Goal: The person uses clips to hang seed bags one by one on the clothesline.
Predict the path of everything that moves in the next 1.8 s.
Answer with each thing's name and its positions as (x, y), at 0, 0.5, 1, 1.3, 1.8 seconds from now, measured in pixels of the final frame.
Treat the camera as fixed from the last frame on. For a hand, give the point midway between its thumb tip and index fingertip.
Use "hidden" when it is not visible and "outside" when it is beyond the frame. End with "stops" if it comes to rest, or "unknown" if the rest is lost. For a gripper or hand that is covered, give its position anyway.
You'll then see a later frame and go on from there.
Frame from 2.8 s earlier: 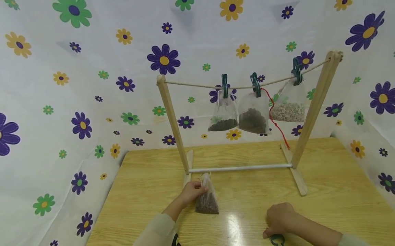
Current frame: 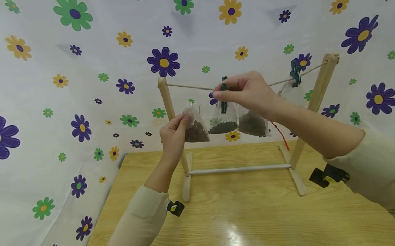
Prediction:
mesh bag of brown seeds: (196, 128) (199, 117) (198, 113) stops
dark green clip: (224, 98) (199, 79) (194, 79) (196, 82) (197, 81)
left hand: (184, 116) (190, 101) (185, 94) stops
right hand: (207, 97) (185, 76) (181, 74) (184, 77) (186, 84)

